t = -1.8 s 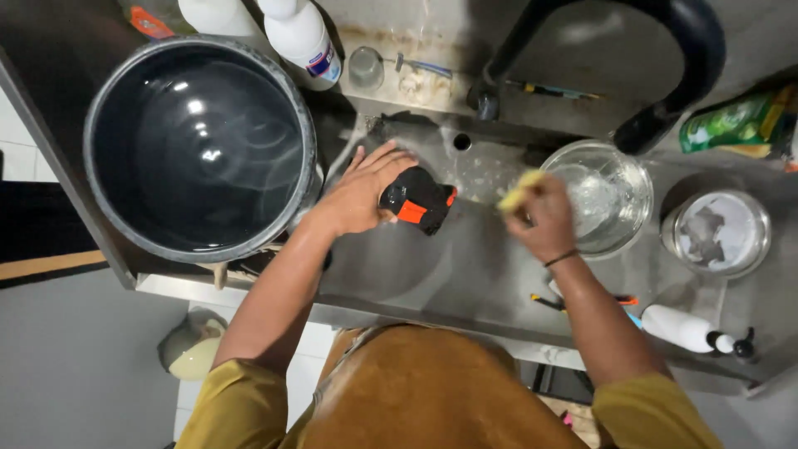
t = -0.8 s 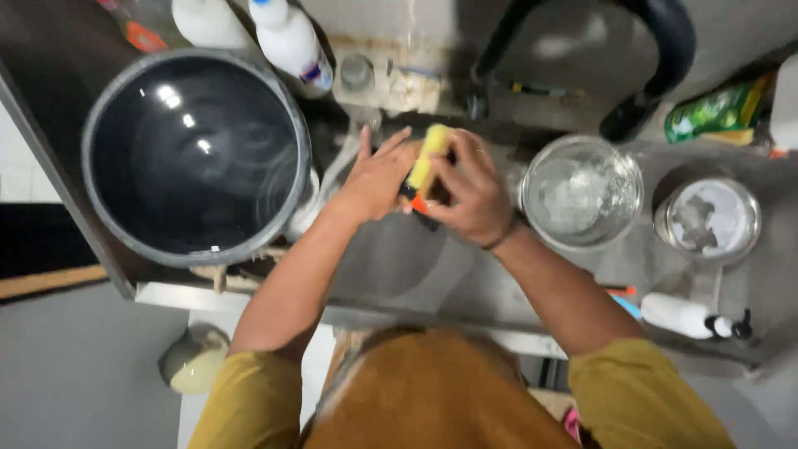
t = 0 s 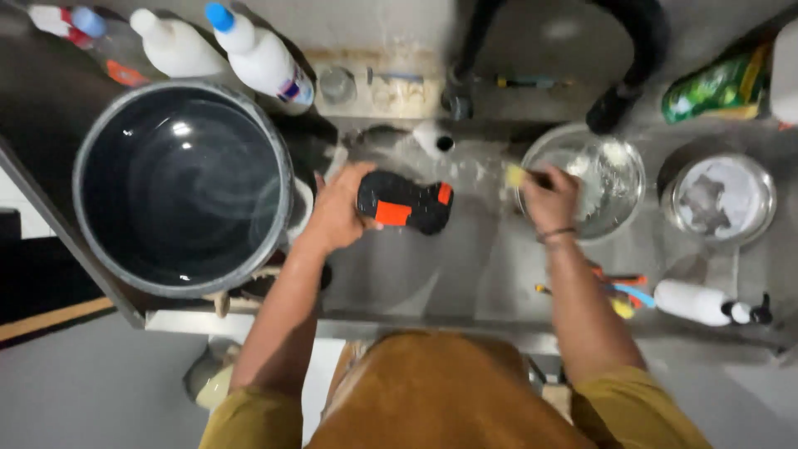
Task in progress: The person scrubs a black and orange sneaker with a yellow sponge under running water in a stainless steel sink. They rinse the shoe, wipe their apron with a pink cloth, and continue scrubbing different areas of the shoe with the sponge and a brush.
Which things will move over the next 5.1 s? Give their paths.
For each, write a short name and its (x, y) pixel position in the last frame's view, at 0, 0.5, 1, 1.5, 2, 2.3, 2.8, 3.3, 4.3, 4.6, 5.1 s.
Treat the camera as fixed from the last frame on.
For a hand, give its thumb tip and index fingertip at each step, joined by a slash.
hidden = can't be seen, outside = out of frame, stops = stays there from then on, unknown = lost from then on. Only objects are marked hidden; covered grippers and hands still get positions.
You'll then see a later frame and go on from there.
black and beige sneaker with orange sole patches: (404, 203) (395, 194) (393, 195) (395, 218) (386, 233) (385, 245) (392, 236) (410, 232) (402, 229) (403, 230) (393, 235)
yellow sponge-like scrubber with brown back: (524, 177) (404, 206) (415, 201) (459, 206) (415, 217) (402, 215) (434, 189) (449, 224) (449, 190) (452, 175) (450, 209)
left hand: (377, 231)/(374, 167) (375, 226)/(363, 163) (388, 221)/(362, 164) (360, 251)/(346, 194) (363, 267)/(356, 223) (368, 273)/(361, 233) (358, 269)/(348, 239) (399, 259)/(394, 212) (397, 244)/(392, 212) (402, 259)/(382, 214) (375, 266)/(365, 228)
right hand: (513, 179)/(536, 167) (405, 208)/(418, 191) (424, 196)/(432, 186) (454, 209)/(468, 198) (426, 215)/(435, 202) (415, 208)/(416, 201) (426, 181)/(437, 182) (448, 231)/(452, 213) (445, 204)/(459, 180) (450, 185)/(466, 160) (454, 210)/(461, 197)

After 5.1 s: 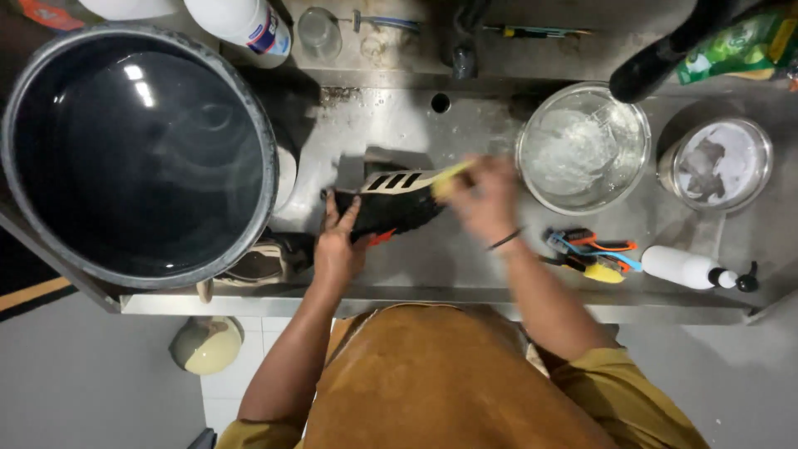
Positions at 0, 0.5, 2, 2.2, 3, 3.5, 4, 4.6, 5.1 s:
black and beige sneaker with orange sole patches: (389, 206) (369, 197) (363, 184) (349, 175) (417, 177) (394, 194) (360, 196) (385, 182) (414, 196)
yellow sponge-like scrubber with brown back: (453, 180) (453, 172) (451, 180) (427, 185) (475, 176) (439, 186) (415, 163) (495, 234) (494, 236)
left hand: (370, 238)/(359, 198) (336, 233)/(348, 198) (411, 213)/(417, 189) (412, 203)/(415, 189) (430, 222)/(434, 176) (392, 239)/(393, 213) (331, 249)/(318, 227) (363, 226)/(347, 193) (395, 225)/(393, 212)
right hand: (457, 180)/(466, 166) (440, 169)/(447, 157) (440, 175)/(449, 167) (438, 196)/(454, 171) (466, 189)/(478, 173) (434, 180)/(439, 168) (402, 174)/(409, 157) (489, 246)/(507, 222) (699, 270)/(765, 277)

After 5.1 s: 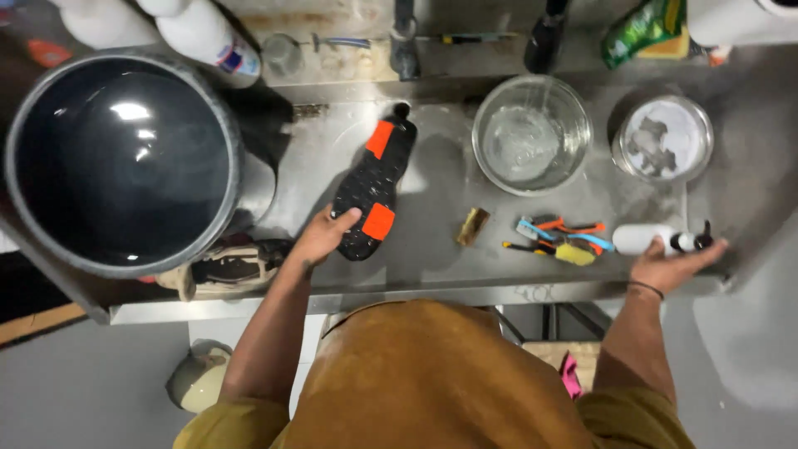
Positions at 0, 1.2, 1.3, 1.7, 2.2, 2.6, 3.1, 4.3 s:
black and beige sneaker with orange sole patches: (374, 185) (383, 196) (377, 195) (364, 179) (378, 194) (394, 202) (389, 188) (372, 189)
white pump bottle with black top: (651, 239) (419, 226) (419, 217) (530, 237) (655, 238) stops
orange and black scrub brush: (570, 227) (570, 227) (570, 227) (570, 227) (570, 227) (570, 227) (570, 227) (515, 133)
left hand: (357, 210)/(358, 203) (369, 213)/(366, 210) (364, 212)/(363, 213) (362, 206)/(358, 203) (406, 206)/(413, 207) (427, 214)/(431, 215) (369, 223)/(358, 177) (357, 219)/(349, 183)
right hand: (661, 239)/(720, 234) (412, 184)/(422, 151) (414, 179)/(425, 148) (552, 246)/(602, 229) (660, 234)/(717, 232) (444, 194)/(447, 180) (466, 241)/(466, 234) (509, 135)/(514, 122)

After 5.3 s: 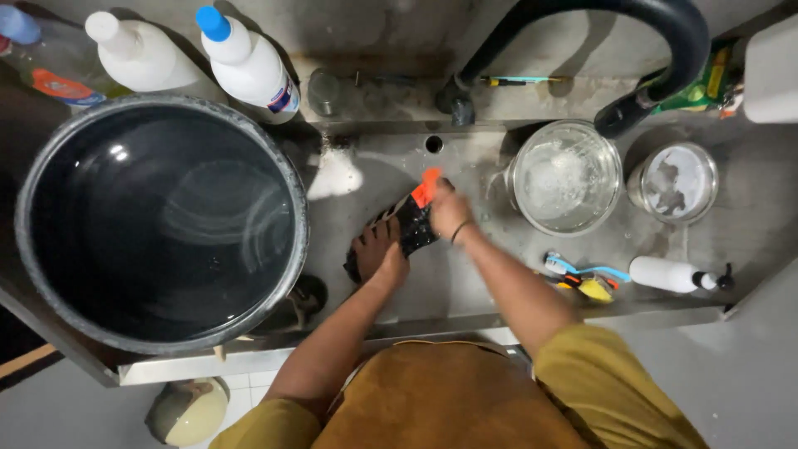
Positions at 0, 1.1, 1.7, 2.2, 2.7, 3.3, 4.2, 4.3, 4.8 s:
black and beige sneaker with orange sole patches: (401, 224) (411, 221) (415, 227) (413, 222) (406, 232) (421, 226) (429, 222) stops
orange and black scrub brush: (433, 187) (442, 222) (465, 214) (459, 215) (445, 199) (414, 229) (457, 219) (425, 256) (427, 260)
left hand: (401, 244)/(392, 219) (402, 246)/(390, 220) (405, 247)/(392, 219) (403, 243)/(393, 216) (390, 275)/(373, 230) (395, 278)/(380, 240) (404, 266)/(392, 233) (398, 262)/(389, 229) (405, 255)/(392, 230)
right hand: (441, 197)/(436, 187) (453, 225)/(448, 212) (459, 237)/(454, 227) (448, 235)/(446, 221) (446, 216)/(444, 205) (424, 231)/(418, 223) (450, 251)/(444, 239) (438, 267)/(429, 258) (443, 267)/(434, 255)

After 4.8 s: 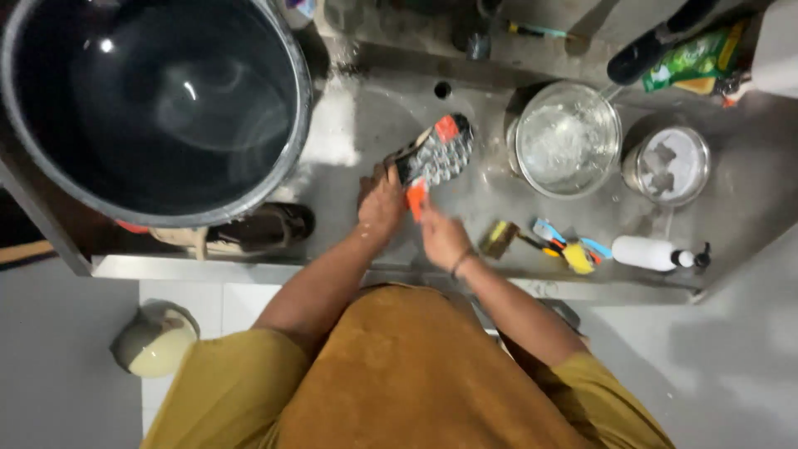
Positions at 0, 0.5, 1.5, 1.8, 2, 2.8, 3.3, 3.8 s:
black and beige sneaker with orange sole patches: (428, 160) (418, 167) (430, 169) (420, 171) (409, 169) (420, 152) (427, 144) (439, 143)
orange and black scrub brush: (420, 203) (449, 167) (450, 185) (465, 160) (461, 169) (452, 144) (436, 160) (449, 165)
left hand: (399, 194)/(390, 165) (391, 204)/(377, 166) (401, 211)/(390, 170) (411, 205)/(395, 160) (406, 204)/(389, 147) (413, 187)/(405, 127) (432, 184)/(421, 118) (427, 170)/(429, 115)
right hand: (436, 210)/(428, 198) (443, 183)/(443, 174) (448, 201)/(448, 189) (466, 180)/(467, 158) (467, 177)/(461, 169) (462, 133)/(466, 155) (470, 126)/(474, 156) (484, 137)/(485, 161)

